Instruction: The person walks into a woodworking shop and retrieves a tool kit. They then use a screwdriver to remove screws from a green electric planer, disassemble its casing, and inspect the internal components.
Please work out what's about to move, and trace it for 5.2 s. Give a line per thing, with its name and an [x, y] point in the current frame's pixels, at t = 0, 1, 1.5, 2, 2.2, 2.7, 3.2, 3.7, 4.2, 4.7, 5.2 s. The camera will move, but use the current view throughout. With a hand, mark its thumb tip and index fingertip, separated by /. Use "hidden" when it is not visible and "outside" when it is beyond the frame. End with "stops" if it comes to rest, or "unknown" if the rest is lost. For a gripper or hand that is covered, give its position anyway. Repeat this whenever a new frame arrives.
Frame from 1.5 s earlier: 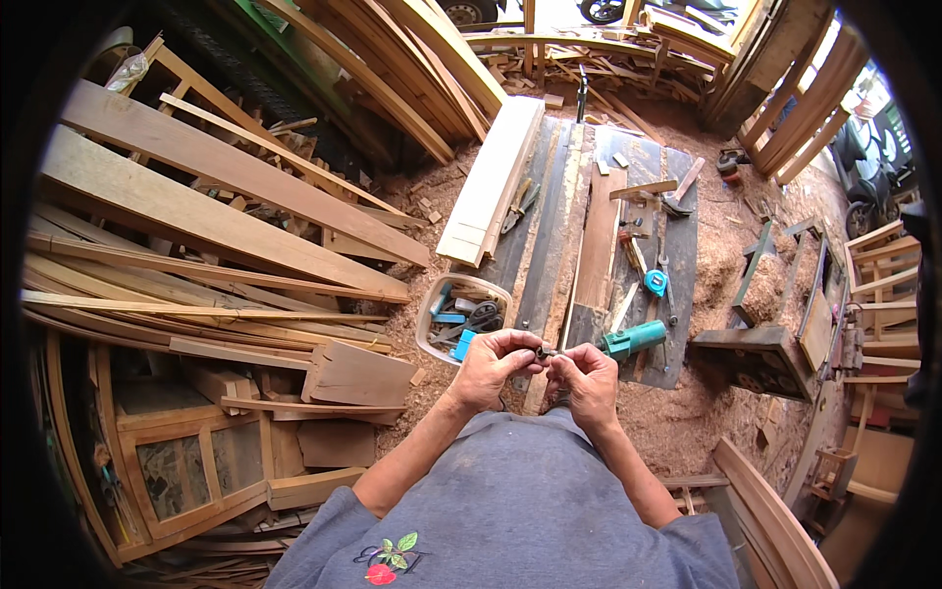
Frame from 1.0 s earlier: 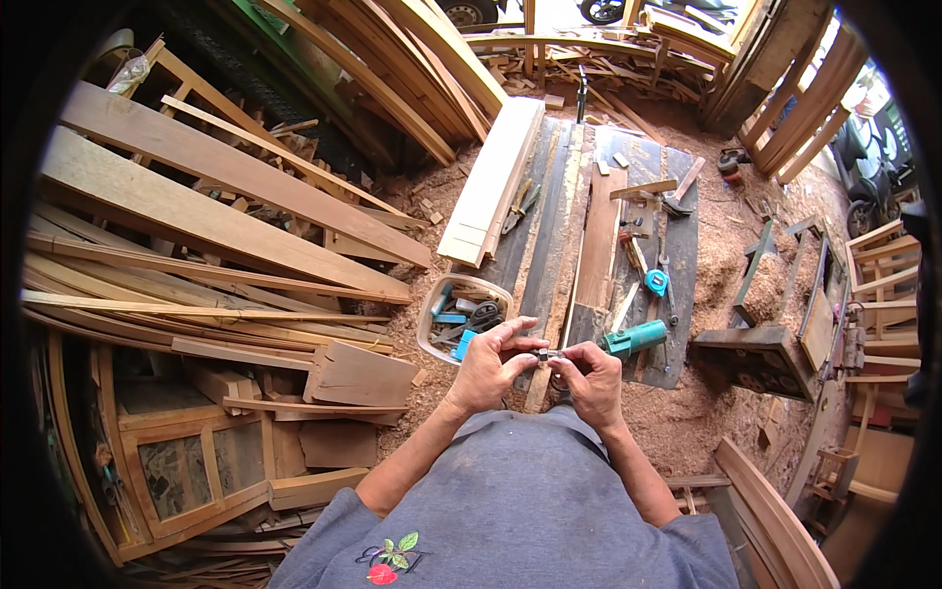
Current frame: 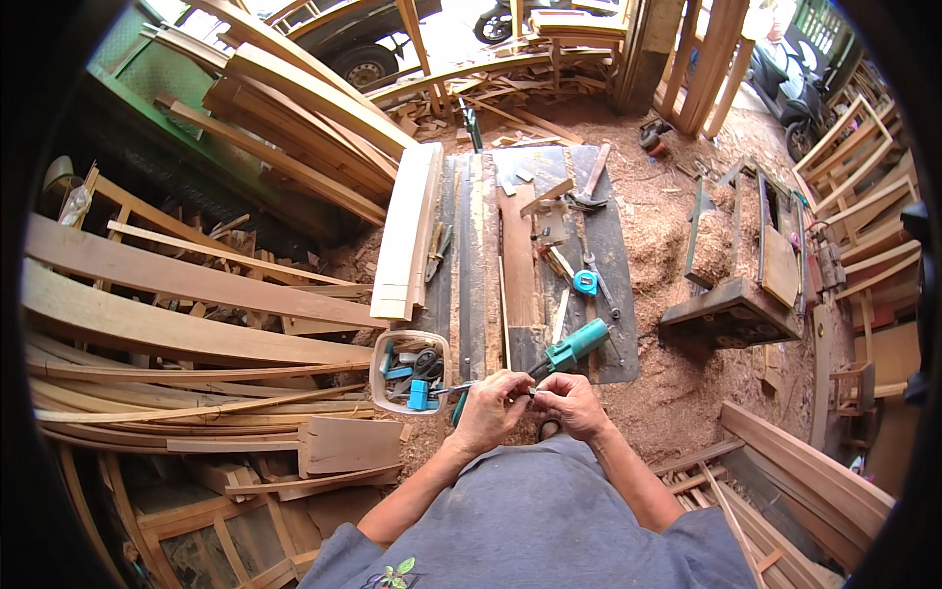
small metal router bit with collet: [530, 393] [608, 327] stops
left hand: [527, 397]/[530, 383] [607, 350]/[575, 336] [608, 351]/[577, 336] stops
right hand: [536, 392]/[534, 395] [607, 335]/[609, 334] [607, 336]/[604, 327] [601, 330]/[598, 326] [602, 329]/[598, 324] [601, 330]/[594, 322] [601, 331]/[598, 325] stops

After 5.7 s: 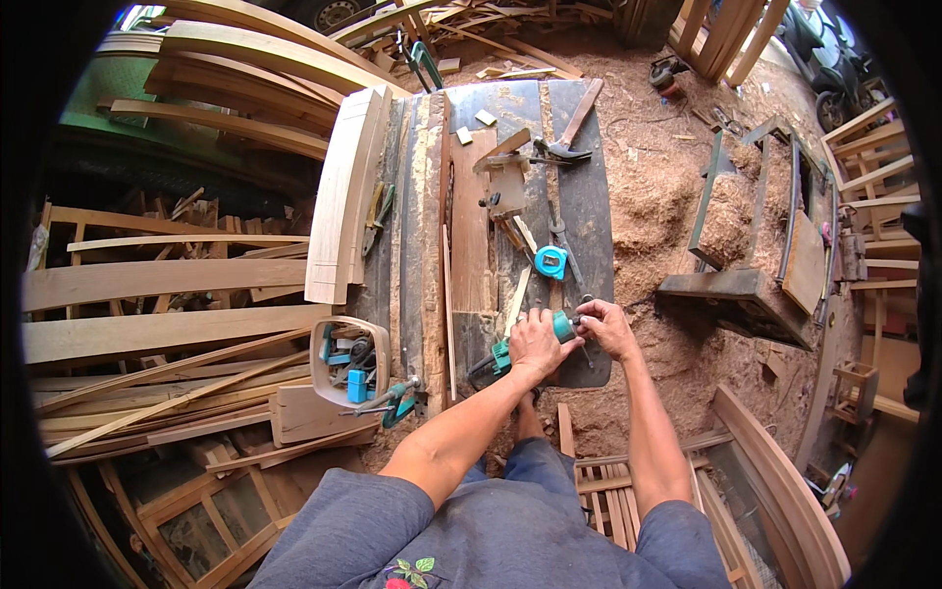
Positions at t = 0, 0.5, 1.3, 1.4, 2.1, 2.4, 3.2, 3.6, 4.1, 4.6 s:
large steel wrench: [570, 256] [571, 260] [599, 353] [597, 350] [590, 340] [579, 299] [556, 275] [565, 302] [555, 301] [556, 293]
small dark wrench: [587, 356] hidden hidden hidden hidden hidden hidden [577, 345] [568, 341] [568, 344]
left hand: [580, 343]/[547, 320] [581, 343]/[547, 319] [582, 341]/[546, 320] [583, 341]/[547, 319] [583, 342]/[549, 320] [581, 342]/[549, 320] [575, 306]/[550, 257] [555, 286]/[543, 277] [547, 291]/[530, 277] [539, 286]/[524, 282]
right hand: [583, 319]/[578, 312] [585, 286]/[596, 280] [617, 378]/[616, 375] [613, 375]/[613, 374] [609, 371]/[603, 355] [582, 292]/[579, 286] [562, 289]/[564, 280] [587, 342]/[588, 345] [571, 342]/[568, 353] [573, 350]/[570, 357]

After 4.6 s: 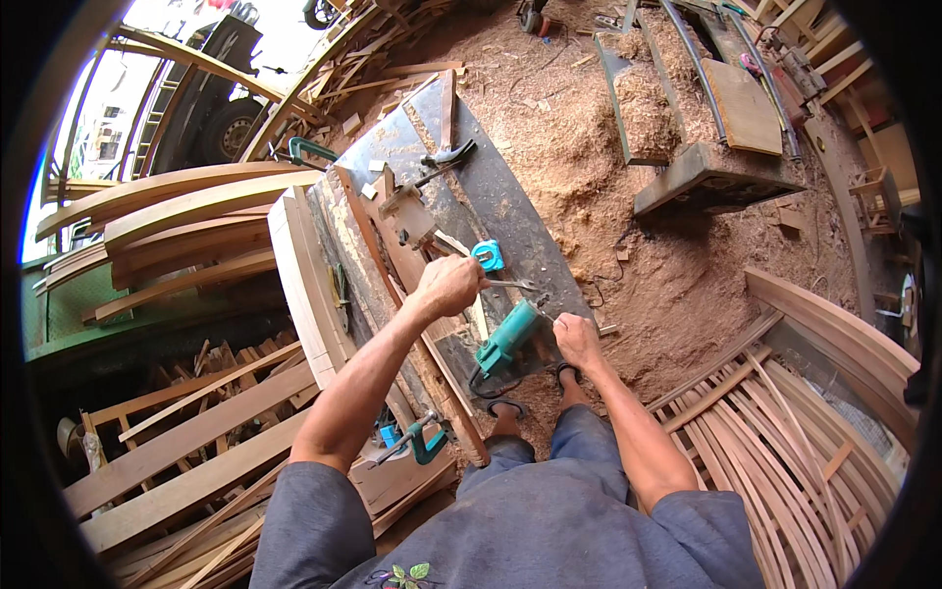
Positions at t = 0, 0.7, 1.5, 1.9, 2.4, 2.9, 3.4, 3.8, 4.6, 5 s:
large steel wrench: [502, 283] [518, 307] [525, 299] [526, 301] [527, 301] [517, 296] [515, 298] [513, 300] [467, 245] [477, 314]
left hand: [484, 285]/[471, 288] [503, 318]/[497, 321] [506, 299]/[501, 301] [506, 298]/[500, 302] [508, 297]/[500, 299] [510, 299]/[482, 297] [515, 301]/[481, 300] [512, 301]/[484, 301] [496, 279]/[474, 271] [474, 358]/[468, 341]
right hand: [557, 320]/[560, 328] [552, 324]/[554, 332] [553, 317]/[554, 319] [547, 315]/[551, 322] [547, 312]/[549, 317] [547, 314]/[551, 321] [548, 324]/[550, 334] [549, 326]/[554, 338] [559, 315]/[564, 324] [479, 332]/[461, 323]

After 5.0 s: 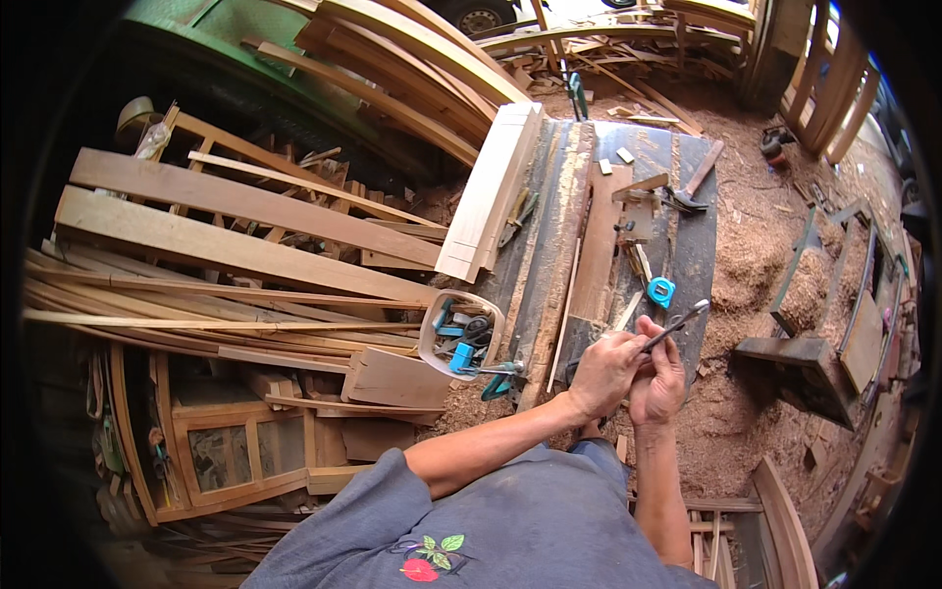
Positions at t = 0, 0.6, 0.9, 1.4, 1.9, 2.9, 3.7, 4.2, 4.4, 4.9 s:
green trim router motor: [631, 357] [631, 357] [638, 354] [639, 376] [667, 399] [640, 357] [548, 400] [529, 404] [519, 413] [483, 425]
clear router base with wooden fence: [636, 211] [636, 211] [636, 211] [636, 211] [639, 213] [617, 211] [557, 240] [562, 238] [553, 244] [544, 270]
large steel wrench: [671, 327] [456, 319] [474, 329] hidden hidden hidden hidden hidden hidden hidden
left hand: [642, 354]/[646, 339] [455, 341]/[454, 346] [471, 339]/[467, 335] [427, 326]/[428, 321] [624, 233]/[602, 227] [615, 207]/[628, 204] [504, 248]/[580, 205] [536, 215]/[608, 230] [534, 227]/[594, 233] [508, 250]/[582, 272]
right hand: [657, 339]/[650, 323] [624, 363]/[628, 369] [626, 341]/[646, 366] [651, 374]/[640, 368] [648, 431]/[664, 398] [616, 402]/[663, 337] [558, 452]/[593, 346] [530, 437]/[589, 353] [529, 450]/[574, 360] [495, 447]/[543, 377]

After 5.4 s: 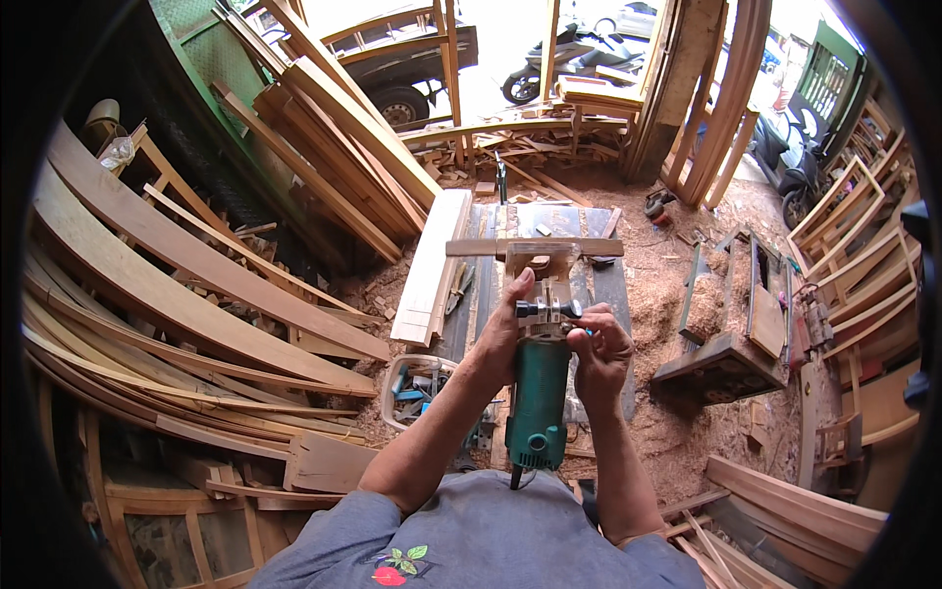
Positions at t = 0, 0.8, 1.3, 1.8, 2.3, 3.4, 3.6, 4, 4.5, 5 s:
green trim router motor: [539, 399] [514, 473] [568, 468] [544, 469] [565, 432] [549, 414] [553, 417] [551, 414] [557, 404] [551, 403]
clear router base with wooden fence: [542, 290] [487, 340] [546, 376] [544, 399] [531, 361] [532, 334] [540, 336] [528, 337] [541, 326] [551, 329]
small metal router bit with collet: hidden hidden [585, 507] [585, 455] [581, 397] hidden hidden hidden hidden hidden
left hand: [523, 274]/[569, 297] [455, 337]/[500, 347] [522, 372]/[563, 399] [528, 389]/[566, 425] [513, 345]/[547, 365] [516, 327]/[561, 350] [524, 327]/[563, 350] [513, 329]/[554, 348] [515, 321]/[572, 343] [526, 312]/[575, 339]
right hand: [560, 339]/[572, 327] [506, 476]/[528, 449] [574, 448]/[570, 443] [552, 494]/[554, 450] [580, 440]/[551, 427] [540, 436]/[547, 413] [559, 431]/[546, 408] [543, 453]/[558, 418] [552, 441]/[560, 409] [560, 419]/[538, 399]

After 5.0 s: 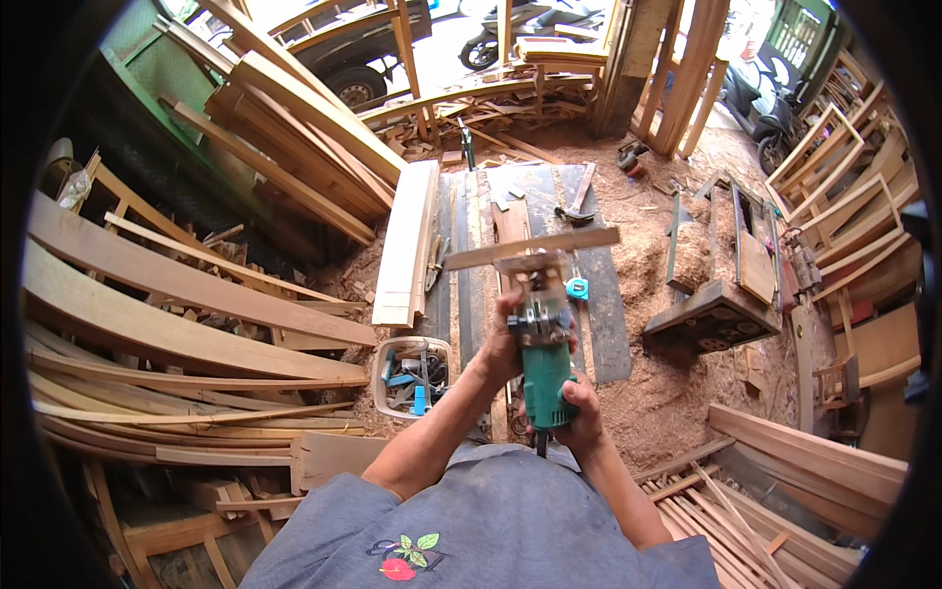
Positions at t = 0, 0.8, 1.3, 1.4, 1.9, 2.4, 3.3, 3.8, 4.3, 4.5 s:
green trim router motor: [548, 374] [544, 373] [541, 377] [542, 377] [552, 383] [560, 383] [560, 378] [567, 380] [531, 375] [484, 374]
clear router base with wooden fence: [539, 296] [544, 303] [544, 309] [545, 308] [558, 322] [569, 323] [572, 316] [573, 324] [531, 312] [467, 316]
left hand: [510, 281]/[565, 304] [522, 290]/[557, 304] [526, 298]/[562, 307] [525, 298]/[562, 308] [536, 321]/[572, 311] [550, 340]/[583, 321] [557, 323]/[582, 309] [548, 324]/[594, 324] [499, 300]/[555, 323] [439, 310]/[495, 322]
right hand: [559, 391]/[533, 371] [565, 345]/[574, 341] [556, 353]/[569, 329] [558, 352]/[566, 331] [546, 403]/[551, 366] [555, 408]/[552, 374] [564, 397]/[552, 364] [551, 410]/[577, 355] [619, 340]/[621, 328] [580, 314]/[584, 323]

